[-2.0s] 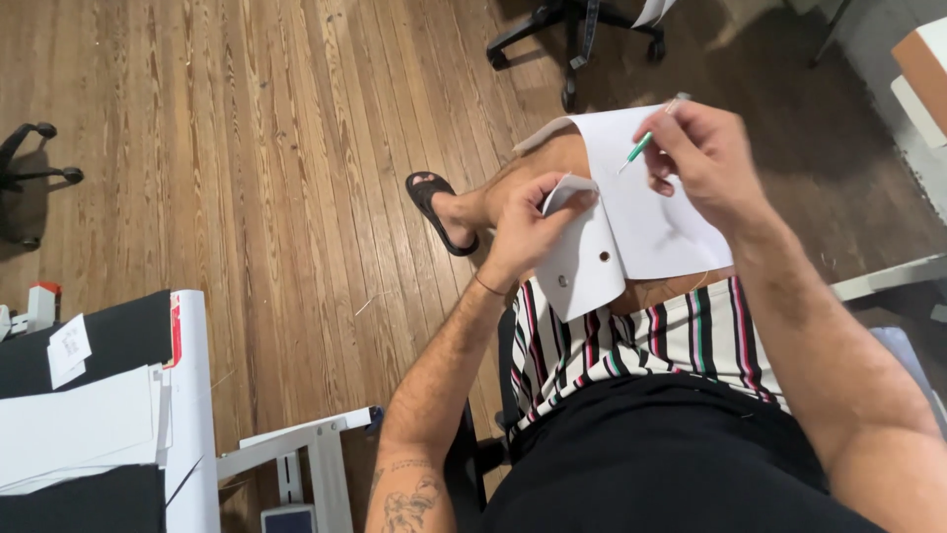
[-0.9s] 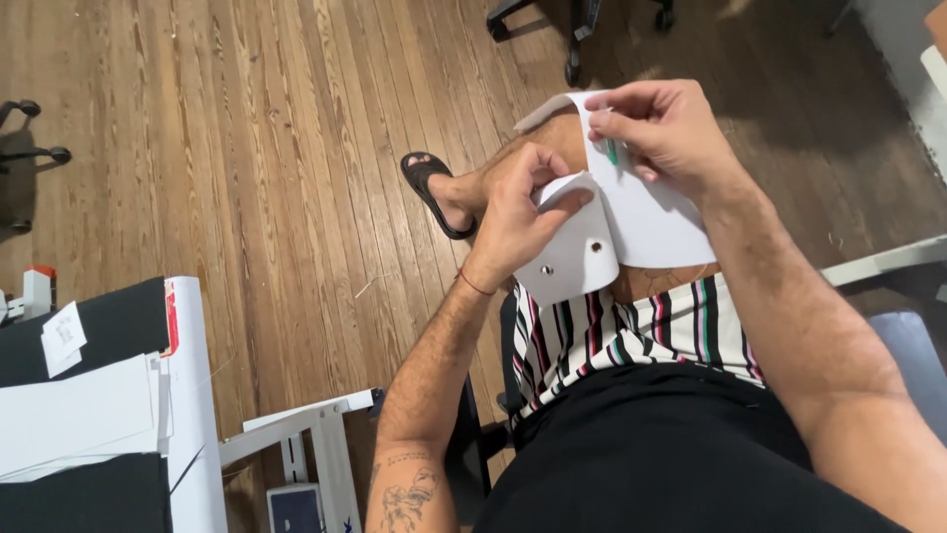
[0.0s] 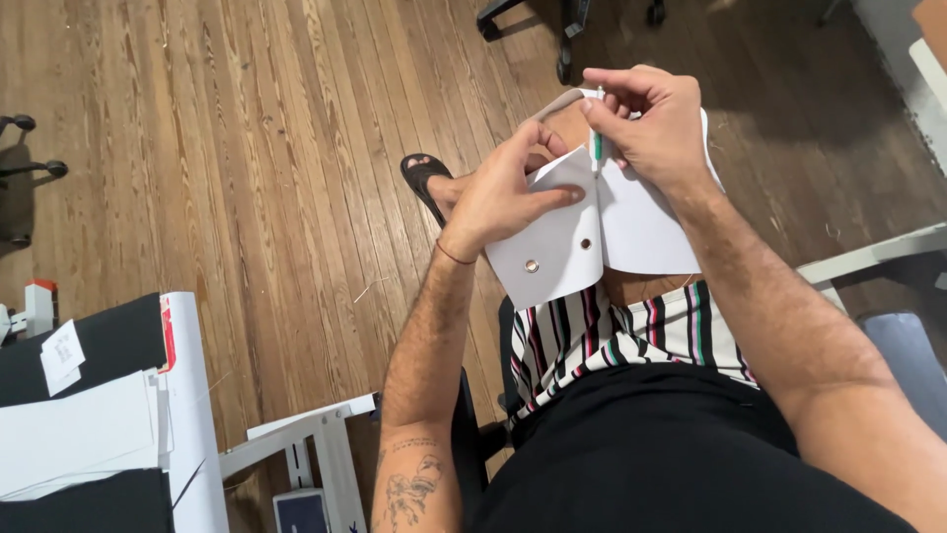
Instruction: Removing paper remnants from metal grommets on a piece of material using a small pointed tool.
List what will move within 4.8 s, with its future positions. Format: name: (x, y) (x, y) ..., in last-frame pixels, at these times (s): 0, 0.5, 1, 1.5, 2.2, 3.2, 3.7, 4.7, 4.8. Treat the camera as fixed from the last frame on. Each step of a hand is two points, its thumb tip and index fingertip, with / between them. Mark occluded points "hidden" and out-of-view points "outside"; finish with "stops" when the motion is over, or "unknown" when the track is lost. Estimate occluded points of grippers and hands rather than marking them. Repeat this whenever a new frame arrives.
white fabric piece with two metal grommets: (550, 240) (547, 240) (546, 239) (544, 239) (564, 175) (533, 161) (552, 176) (550, 168) (549, 169)
small green-handled pointed tool: (596, 147) (591, 150) (592, 174) (596, 184) (634, 145) (626, 129) (612, 138) (612, 146) (611, 148)
left hand: (582, 196)/(558, 163) (579, 198)/(559, 168) (577, 195)/(559, 173) (574, 193)/(556, 168) (582, 161)/(511, 109) (502, 186)/(506, 180) (503, 185)/(498, 175) (499, 173)/(496, 162) (499, 172)/(497, 161)
right hand: (579, 105)/(583, 78) (572, 118)/(573, 87) (568, 137)/(566, 115) (574, 141)/(580, 130) (630, 90)/(634, 86) (627, 72)/(631, 68) (604, 86)/(611, 79) (606, 99)/(615, 83) (603, 100)/(614, 84)

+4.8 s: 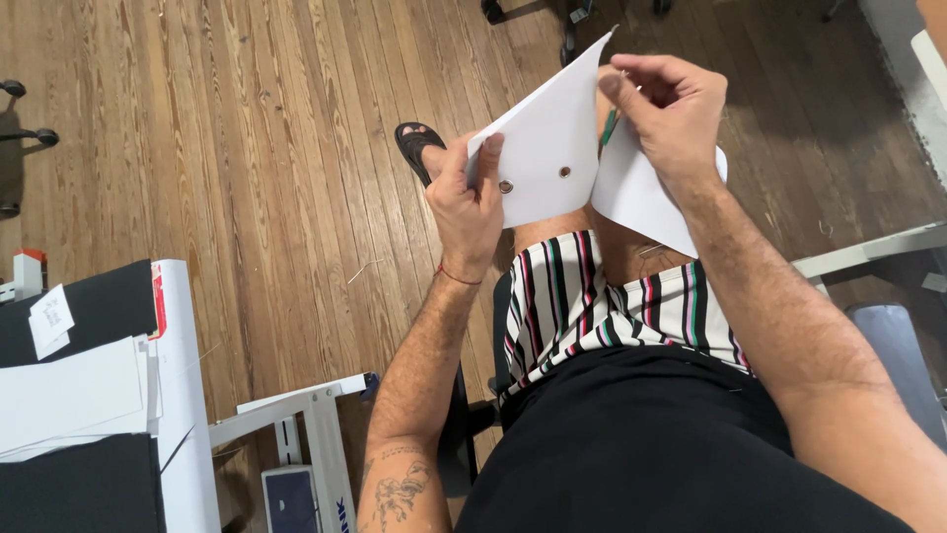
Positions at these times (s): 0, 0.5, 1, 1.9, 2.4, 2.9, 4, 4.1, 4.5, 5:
white fabric piece with two metal grommets: (545, 145) (535, 135) (534, 133) (462, 107) (515, 217) (566, 264) (553, 223) (568, 232) (591, 237) (489, 196)
plain white fabric piece: (639, 192) (641, 192) (641, 195) (644, 194) (641, 183) (654, 180) (664, 162) (671, 164) (697, 212) (651, 162)
small green-handled pointed tool: (608, 127) (610, 126) (599, 140) (588, 150) (613, 116) (645, 103) hidden hidden hidden hidden
left hand: (493, 146)/(492, 135) (481, 140)/(480, 131) (481, 137)/(480, 126) (419, 130)/(416, 118) (495, 147)/(494, 130) (623, 170)/(602, 155) (589, 145)/(590, 140) (597, 153)/(602, 150) (600, 177)/(599, 171) (548, 83)/(544, 51)
right hand: (603, 76)/(614, 61) (602, 78)/(615, 65) (588, 96)/(606, 81) (586, 108)/(600, 100) (633, 52)/(646, 50) (683, 52)/(678, 63) unknown

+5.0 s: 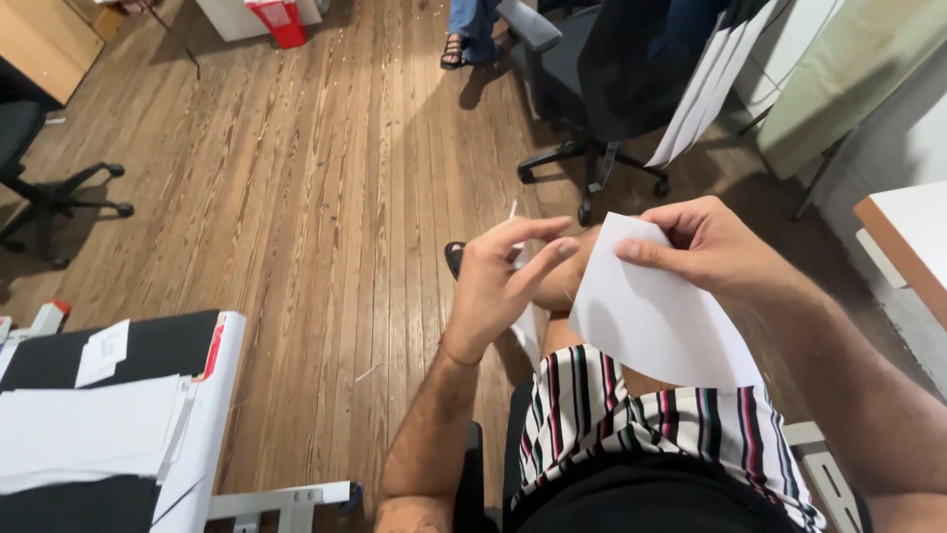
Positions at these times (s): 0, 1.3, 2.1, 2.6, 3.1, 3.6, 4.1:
white fabric piece with two metal grommets: (525, 318) (480, 269) (466, 285) (534, 293) (608, 265) (639, 246) (638, 249)
plain white fabric piece: (651, 311) (631, 309) (712, 410) (602, 379) (635, 381) (651, 365) (664, 375)
left hand: (575, 246)/(574, 226) (571, 258)/(565, 247) (436, 237)/(445, 254) (467, 236)/(475, 257) (528, 222)/(529, 217) (603, 297)/(606, 289) (608, 298)/(603, 298)
right hand: (618, 256)/(615, 255) (599, 248)/(592, 247) (601, 332)/(601, 378) (573, 329)/(547, 315) (616, 312)/(606, 308) (613, 286)/(627, 314) (625, 298)/(637, 325)

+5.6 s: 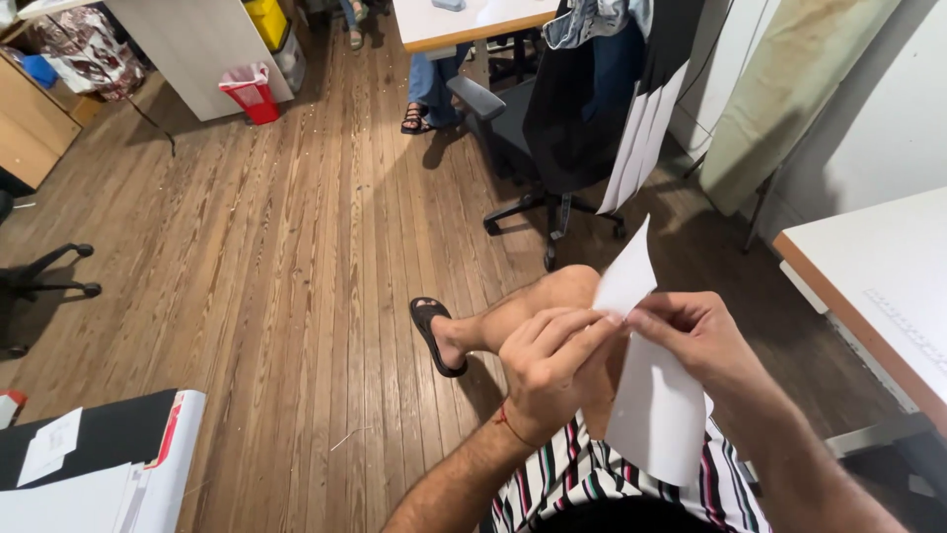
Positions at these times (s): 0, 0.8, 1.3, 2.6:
white fabric piece with two metal grommets: (626, 278) (624, 282) (640, 284) (653, 254)
plain white fabric piece: (657, 407) (642, 401) (653, 412) (658, 381)
left hand: (617, 324)/(615, 319) (615, 323)/(607, 323) (631, 331)/(627, 313) (578, 316)/(575, 302)
right hand: (630, 324)/(619, 323) (635, 305)/(634, 311) (643, 310)/(641, 309) (665, 280)/(651, 270)

